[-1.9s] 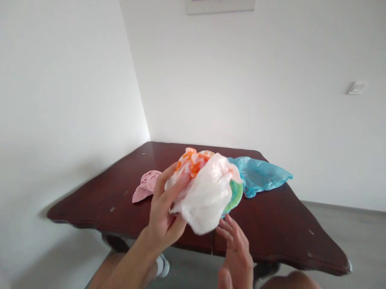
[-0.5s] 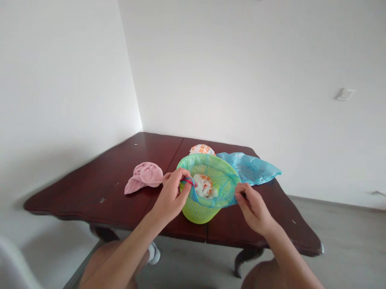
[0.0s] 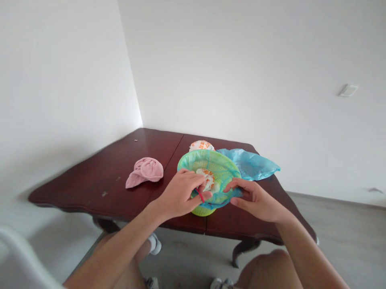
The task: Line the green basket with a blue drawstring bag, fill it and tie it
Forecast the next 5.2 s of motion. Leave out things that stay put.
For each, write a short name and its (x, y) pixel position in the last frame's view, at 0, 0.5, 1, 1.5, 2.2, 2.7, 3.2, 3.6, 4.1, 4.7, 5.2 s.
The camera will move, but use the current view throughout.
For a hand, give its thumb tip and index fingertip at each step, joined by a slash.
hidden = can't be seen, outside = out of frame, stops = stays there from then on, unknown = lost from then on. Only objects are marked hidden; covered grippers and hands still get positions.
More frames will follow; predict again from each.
blue drawstring bag: (214, 180) (213, 177) (212, 172) (217, 173) (219, 185) (225, 181) (225, 176) (218, 173) (219, 171) (215, 187) (192, 204)
left hand: (209, 189)/(198, 194) (186, 153)/(178, 162) (188, 114)/(190, 137) (187, 107)/(183, 135) (181, 155)/(209, 135) (200, 142)/(197, 144) (163, 115)/(188, 133) (159, 121)/(181, 119) (150, 125)/(173, 120) (175, 131)/(191, 129) (206, 141)/(237, 124)
right hand: (229, 197)/(227, 195) (247, 176)/(253, 179) (241, 152)/(244, 157) (265, 163)/(275, 178) (249, 204)/(260, 209) (267, 158)/(268, 169) (308, 160)/(303, 133) (261, 173)/(287, 144) (287, 172)/(323, 150) (253, 161)/(281, 128) (195, 187)/(209, 156)

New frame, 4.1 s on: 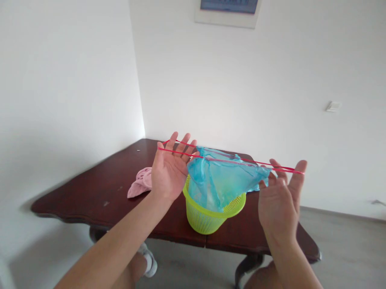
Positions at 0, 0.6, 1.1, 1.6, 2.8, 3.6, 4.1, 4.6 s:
blue drawstring bag: (218, 178) (215, 192) (197, 203) (208, 200) (212, 214) (208, 217) (201, 212) (220, 201)
left hand: (161, 139)/(179, 134) (180, 143)/(194, 142) (209, 152)/(232, 139) (211, 168)/(213, 172) (233, 179)/(227, 189) (224, 168)/(215, 198) (207, 158)/(227, 170) (237, 226)/(234, 170)
right hand: (276, 178)/(305, 160) (247, 169)/(268, 142) (198, 193)/(209, 165) (217, 180)/(228, 157) (223, 185)/(213, 160) (227, 189)/(224, 168) (219, 229)/(207, 213) (232, 194)/(235, 172)

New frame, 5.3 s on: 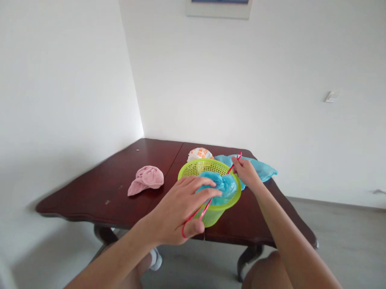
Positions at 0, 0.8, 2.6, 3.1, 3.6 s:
blue drawstring bag: (220, 188) (209, 187) (211, 174) (177, 153) hidden
left hand: (206, 238)/(223, 199) (206, 194)/(205, 170) (190, 182)/(194, 184) (167, 152)/(168, 148) unknown
right hand: (232, 154)/(236, 171) (222, 179)/(218, 174) (216, 215)/(218, 190) (245, 239)/(245, 223) (236, 230)/(238, 215)

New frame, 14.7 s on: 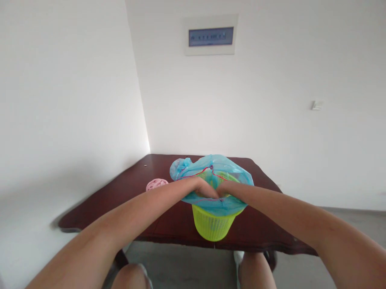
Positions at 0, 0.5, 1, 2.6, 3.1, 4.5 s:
blue drawstring bag: (217, 183) (216, 188) (216, 193) (216, 192) (218, 192) (212, 190)
green plastic basket: (214, 214) (214, 214) (214, 214) (217, 207) (216, 210) (212, 203)

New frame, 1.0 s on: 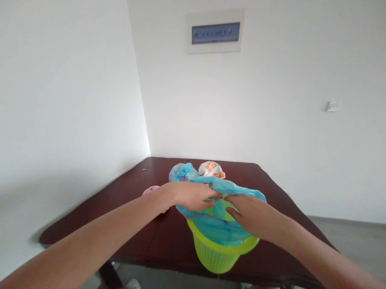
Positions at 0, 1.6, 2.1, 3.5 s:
green plastic basket: (221, 238) (223, 229) (223, 237) (216, 225)
left hand: (213, 206)/(222, 204) (190, 227)/(196, 223) (197, 234)/(199, 238) (206, 245)/(207, 225)

